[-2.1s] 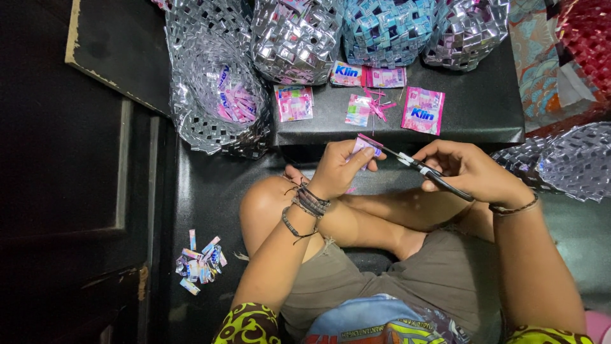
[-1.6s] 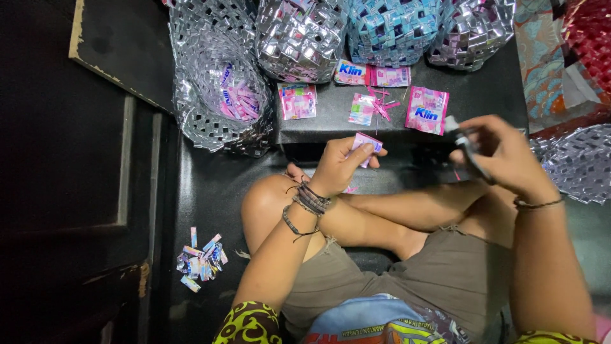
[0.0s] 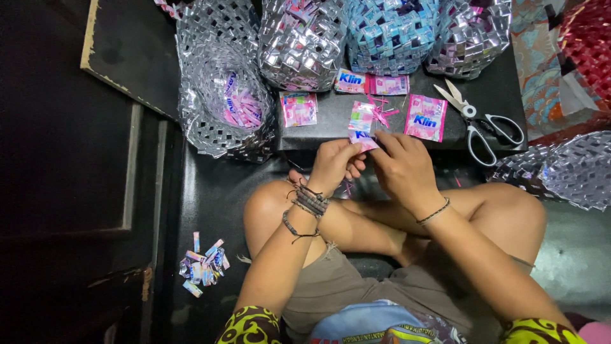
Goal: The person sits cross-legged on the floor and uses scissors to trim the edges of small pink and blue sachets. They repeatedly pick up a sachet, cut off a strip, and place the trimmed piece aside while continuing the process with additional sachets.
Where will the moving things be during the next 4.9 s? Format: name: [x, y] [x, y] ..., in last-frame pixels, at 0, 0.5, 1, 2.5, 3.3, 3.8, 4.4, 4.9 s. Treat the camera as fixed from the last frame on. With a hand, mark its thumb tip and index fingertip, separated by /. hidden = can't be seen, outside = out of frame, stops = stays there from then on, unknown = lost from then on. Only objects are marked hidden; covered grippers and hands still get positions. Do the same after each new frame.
small sachet piece with Klin logo: [363, 140] [359, 133] [388, 106] [392, 83] stops
whole pink Klin sachet: [426, 118] [426, 118] hidden [419, 113] [371, 140] [373, 137] stops
left hand: [360, 145]/[363, 158] [344, 139]/[344, 148] [354, 131]/[354, 139] [353, 126]/[351, 140] [356, 140]/[358, 141] [373, 143]/[365, 143] [353, 126]/[361, 153] [361, 135]/[360, 144]
right hand: [374, 152]/[377, 153] [387, 163]/[381, 147] [398, 105]/[405, 91] [411, 143]/[419, 121] [382, 158]/[374, 157] [385, 143]/[384, 135] [380, 140]/[374, 152] [383, 144]/[384, 140]

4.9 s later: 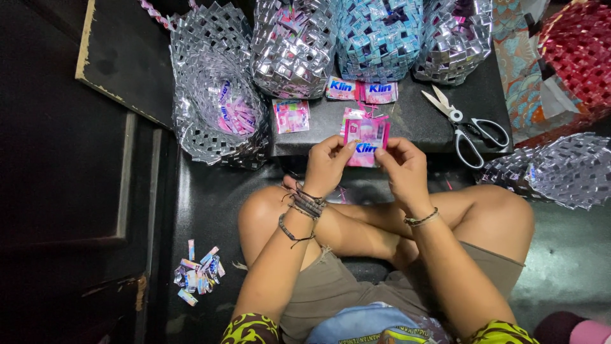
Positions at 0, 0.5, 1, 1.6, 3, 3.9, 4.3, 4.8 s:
black and white scissors: [456, 116] [456, 116] [453, 120] [402, 166] [388, 167] [389, 166] stops
whole pink Klin sachet: [366, 141] [355, 145] [347, 142] [343, 143] [343, 142] [349, 143] stops
left hand: [353, 143]/[352, 151] [357, 144]/[355, 144] [346, 143]/[347, 139] [343, 141]/[339, 135] [348, 142]/[344, 138] [351, 144]/[346, 146] stops
right hand: [375, 151]/[375, 147] [409, 147]/[411, 130] [466, 152]/[479, 123] [410, 195]/[409, 163] [389, 195]/[390, 166] [389, 192]/[391, 168] stops

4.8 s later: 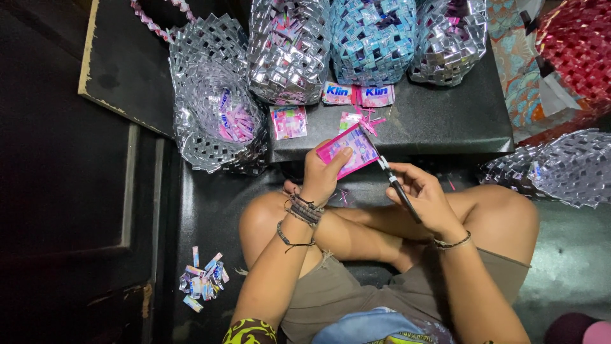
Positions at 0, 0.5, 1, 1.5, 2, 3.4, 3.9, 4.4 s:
black and white scissors: [385, 165] [381, 161] [404, 153] [442, 134] [441, 122] stops
whole pink Klin sachet: [348, 151] [346, 148] [339, 141] [333, 139] [336, 133] [347, 155] [355, 153] [353, 159]
left hand: [352, 152]/[347, 152] [350, 148]/[346, 144] [338, 144]/[335, 144] [321, 139]/[330, 142] [320, 139]/[331, 146] [342, 147]/[344, 144] [334, 145]/[350, 145] [357, 156]/[355, 150]
right hand: [386, 192]/[386, 167] [382, 186]/[382, 163] [401, 176]/[409, 152] [462, 157]/[460, 131] [406, 152]/[410, 129] [365, 162]/[371, 150] [384, 154]/[382, 133] [375, 169]/[376, 161]

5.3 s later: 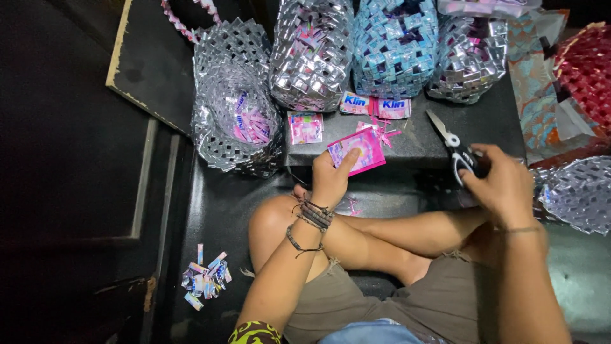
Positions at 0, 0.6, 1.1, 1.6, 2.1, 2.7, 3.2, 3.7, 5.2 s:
black and white scissors: [453, 141] [393, 185] [395, 181] [397, 180] [399, 177] [403, 173] [400, 169] [462, 148] [460, 137]
whole pink Klin sachet: [357, 152] [350, 147] [354, 149] [355, 149] [360, 151] [367, 156] [363, 150] [352, 141] [321, 140]
small sachet piece with green patch: [366, 127] [366, 127] [366, 127] [366, 127] [366, 127] [366, 127] [366, 127] hidden [380, 127]
left hand: [355, 151]/[351, 163] [349, 145]/[346, 158] [353, 146]/[348, 161] [354, 145]/[350, 160] [357, 149]/[357, 155] [364, 156]/[362, 159] [363, 149]/[362, 152] [335, 140]/[331, 166] [321, 145]/[315, 130]
right hand: [464, 172]/[473, 148] [393, 213]/[399, 188] [394, 206]/[400, 184] [395, 206]/[401, 186] [397, 202]/[402, 183] [399, 198]/[405, 179] [395, 193]/[402, 173] [476, 175]/[484, 150] [396, 125]/[395, 120]

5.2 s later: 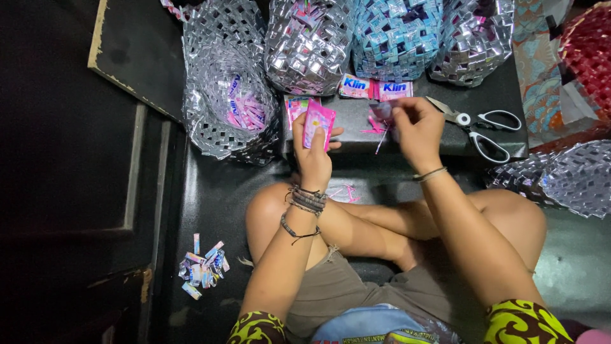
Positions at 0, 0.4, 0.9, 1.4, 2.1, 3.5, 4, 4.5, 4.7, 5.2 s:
whole pink Klin sachet: [319, 125] [341, 128] [387, 151] [386, 151] [350, 131] [419, 135] [413, 144] [402, 142] [405, 146] [374, 147]
small sachet piece with green patch: [382, 111] [413, 93] [386, 110] [395, 110] [416, 105] [426, 148] [419, 157] [408, 154] [411, 156] [385, 158]
left hand: [319, 130]/[312, 114] [344, 134]/[335, 109] [380, 152]/[397, 120] [377, 154]/[395, 121] [344, 134]/[348, 100] [348, 123]/[352, 98] [364, 126]/[362, 104] [350, 126]/[354, 109] [348, 126]/[345, 105] [361, 138]/[362, 141]
right hand: [396, 109]/[395, 103] [420, 99]/[425, 97] [395, 117]/[400, 115] [403, 114]/[410, 112] [422, 108]/[431, 106] [438, 144]/[444, 147] [429, 152]/[436, 154] [419, 148]/[426, 151] [421, 151]/[427, 153] [397, 150]/[406, 152]

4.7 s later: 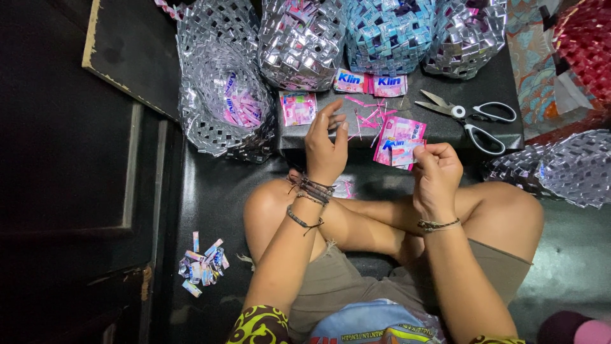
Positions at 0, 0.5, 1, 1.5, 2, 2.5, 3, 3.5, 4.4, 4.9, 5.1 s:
whole pink Klin sachet: [400, 142] [369, 145] [364, 150] [373, 158] [375, 157] [379, 156] [381, 153] [383, 154] [388, 158] stops
small sachet piece with green patch: [406, 153] [380, 155] [379, 127] [380, 140] [383, 143] [386, 144] [383, 142] [383, 143] [389, 147] stops
left hand: [342, 123]/[339, 103] [356, 136]/[357, 138] [363, 138]/[371, 133] [359, 138]/[368, 140] [366, 143]/[377, 135] [380, 157]/[380, 133] [380, 153]/[380, 130] [380, 153]/[381, 131] [384, 156]/[387, 134] [383, 156]/[387, 136] [383, 157]/[386, 141]
right hand: [417, 147]/[423, 150] [393, 147]/[401, 148] [368, 141]/[369, 139] [393, 145]/[391, 113] [393, 154]/[388, 128] [394, 155]/[398, 128] [393, 158]/[400, 128] [393, 159]/[401, 127] [404, 156]/[410, 129] [405, 147]/[407, 127] [399, 149]/[405, 129]

